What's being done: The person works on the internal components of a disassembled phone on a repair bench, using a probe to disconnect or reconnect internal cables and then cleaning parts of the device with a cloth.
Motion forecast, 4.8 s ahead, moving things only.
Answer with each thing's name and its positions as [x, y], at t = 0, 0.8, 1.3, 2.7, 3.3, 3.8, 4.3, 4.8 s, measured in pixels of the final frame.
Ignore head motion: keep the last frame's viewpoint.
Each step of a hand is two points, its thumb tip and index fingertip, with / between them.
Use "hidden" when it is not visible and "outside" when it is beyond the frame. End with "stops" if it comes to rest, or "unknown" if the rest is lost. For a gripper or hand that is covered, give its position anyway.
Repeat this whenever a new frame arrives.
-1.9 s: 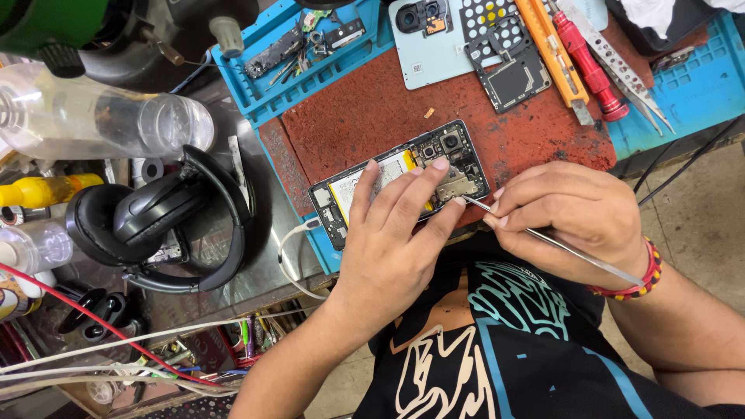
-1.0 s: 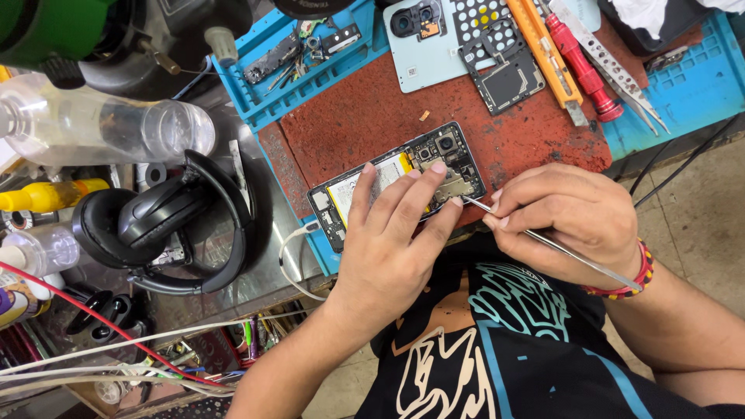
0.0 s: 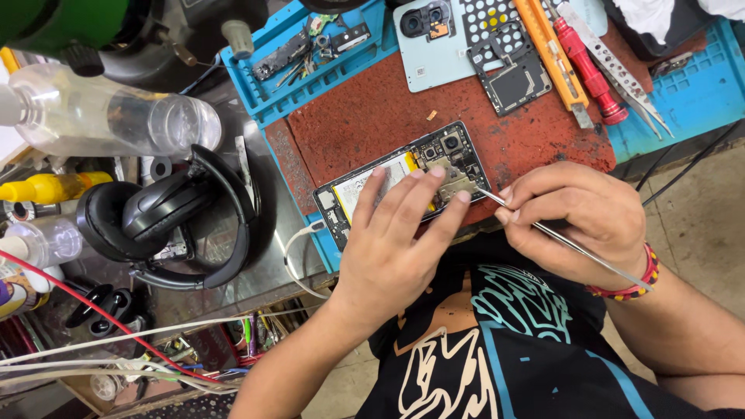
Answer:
long metal tweezers: [563, 240] [505, 212] [508, 211] [565, 205] [575, 211] [561, 207] [558, 209] [553, 208]
left hand: [439, 227]/[456, 195] [422, 261]/[404, 193] [433, 259]/[407, 175] unknown
right hand: [503, 218]/[520, 214] [462, 237]/[444, 191] [464, 229]/[451, 189] [519, 181]/[510, 157] [532, 181]/[514, 157] [504, 170]/[506, 159] [499, 171]/[500, 163] [495, 171]/[497, 164]

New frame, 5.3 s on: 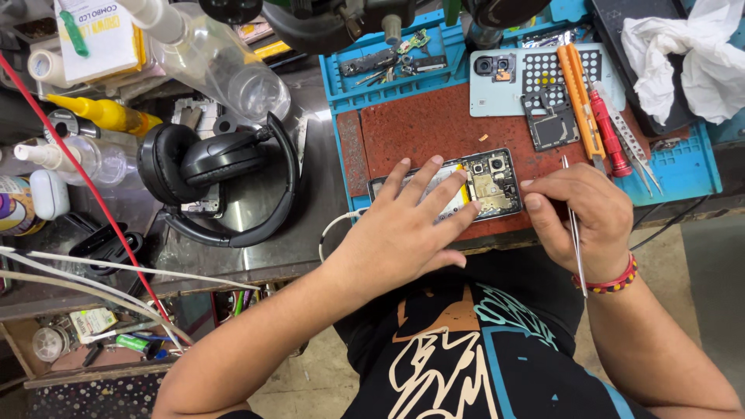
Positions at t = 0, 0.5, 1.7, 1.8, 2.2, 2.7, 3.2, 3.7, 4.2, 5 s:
disassembled phone with exposed battery: [447, 192] [447, 192] [457, 187] [472, 176] [453, 131] [466, 162] [446, 187] stops
long metal tweezers: [575, 228] [572, 230] [577, 214] [587, 210] [628, 202] [628, 205] [620, 212] [617, 139] [693, 86] [600, 25]
left hand: [462, 263]/[472, 205] [457, 257]/[476, 207] [457, 224]/[478, 192] [462, 214]/[479, 182] [450, 135]/[469, 127] [453, 180]/[468, 159] [457, 226]/[473, 198] [481, 244]/[483, 191] [478, 244]/[481, 191] [473, 242]/[476, 192]
right hand: [528, 191]/[532, 185] [527, 193]/[531, 187] [524, 204]/[529, 183] [535, 196]/[537, 179] [579, 171]/[575, 171] [578, 174]/[574, 174] [572, 180]/[571, 180] [587, 123]/[618, 88] [678, 75]/[711, 48] [595, 42]/[621, 22]

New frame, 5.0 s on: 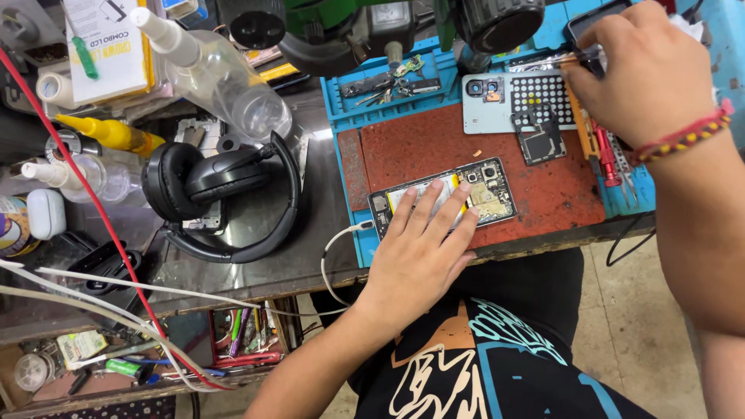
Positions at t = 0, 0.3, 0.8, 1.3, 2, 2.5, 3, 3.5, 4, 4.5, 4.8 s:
white cleaning cloth: [689, 28] [689, 28] [630, 159] [520, 304] [461, 228] [469, 242] [457, 152] [397, 134] [390, 135] [371, 134] [366, 132]
left hand: [470, 259]/[473, 211] [466, 262]/[472, 210] [514, 308]/[510, 242] [541, 338]/[522, 330] [484, 271]/[494, 255] [491, 285]/[496, 273] [470, 265]/[477, 239] [469, 246]/[478, 208] stops
right hand: [575, 72]/[597, 55] [588, 138]/[605, 119] [587, 331]/[586, 310] [546, 317]/[538, 315] [528, 284]/[514, 272] [534, 299]/[522, 294] [540, 197]/[540, 183] [504, 173]/[498, 159] [499, 173]/[496, 159] [486, 178]/[485, 164] [482, 179]/[481, 166]

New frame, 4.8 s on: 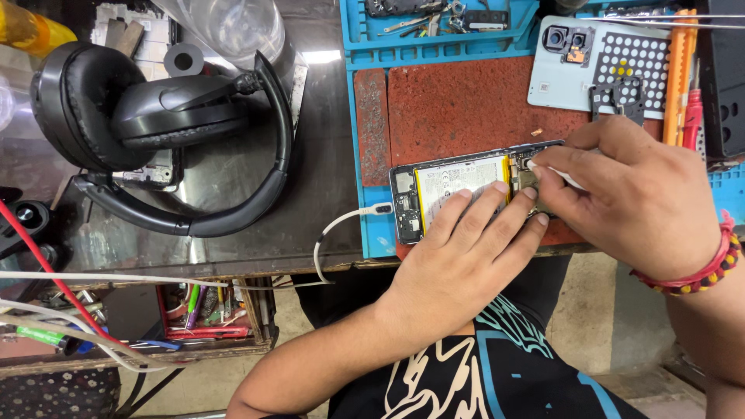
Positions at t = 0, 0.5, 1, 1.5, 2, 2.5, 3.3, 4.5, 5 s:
white cleaning cloth: [561, 176] [591, 166] [589, 160] [582, 150] [572, 161] [576, 158] [562, 126] [572, 143] [565, 134]
smartphone in a red case: [133, 314] [133, 314] [133, 314] [133, 314] [97, 307] [13, 390] outside outside outside
left hand: [510, 259]/[535, 216] [507, 261]/[536, 216] [88, 328]/[99, 313] [90, 296]/[42, 298] [143, 271]/[74, 275] [10, 349]/[5, 374] outside outside outside
right hand: [540, 175]/[545, 158] [565, 165]/[570, 147] [562, 156]/[569, 146] [558, 148]/[565, 140] [549, 155]/[556, 141] [551, 152]/[557, 140] [552, 135]/[551, 129] [549, 141]/[555, 134] [547, 137]/[549, 129]

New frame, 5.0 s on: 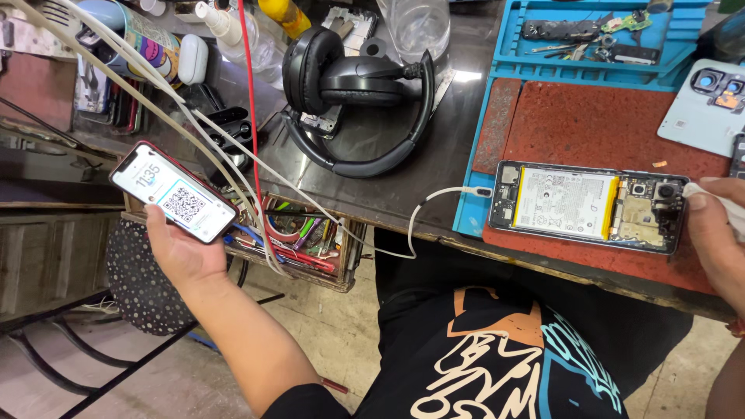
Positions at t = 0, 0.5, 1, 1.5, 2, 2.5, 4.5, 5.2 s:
white cleaning cloth: [722, 206] [715, 203] [707, 196] [705, 192] [705, 192] [702, 193] hidden [703, 190]
smartphone in a red case: [175, 192] [181, 189] [175, 196] [173, 195] [173, 195] [169, 196] [183, 213] [183, 199]
left hand: [160, 208]/[158, 181] [212, 226]/[150, 177] [175, 210]/[156, 180] [171, 227]/[153, 180] [212, 219]/[135, 186] [179, 222]/[134, 180] [157, 214]/[160, 198] [217, 238]/[150, 188]

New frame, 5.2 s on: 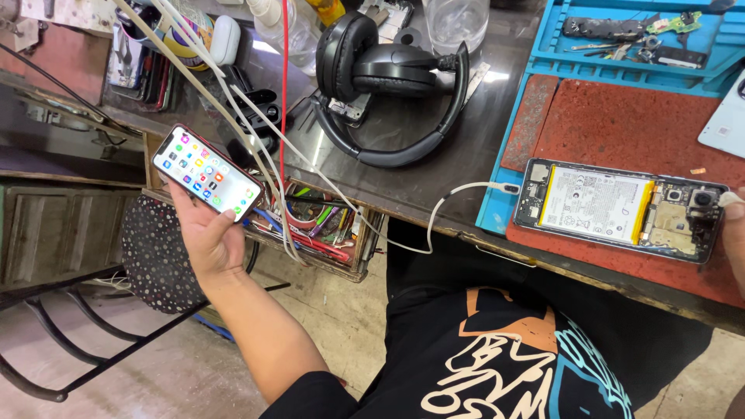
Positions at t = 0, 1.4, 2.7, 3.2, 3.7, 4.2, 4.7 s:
white cleaning cloth: [730, 200] [730, 195] hidden outside outside outside outside
smartphone in a red case: [206, 175] [199, 184] [231, 215] [260, 205] [290, 198] stops
left hand: [236, 215]/[174, 162] [220, 218]/[170, 166] [179, 214]/[207, 194] [210, 208]/[239, 190] [238, 219]/[210, 208] [597, 271]/[622, 230] [631, 267]/[680, 190]

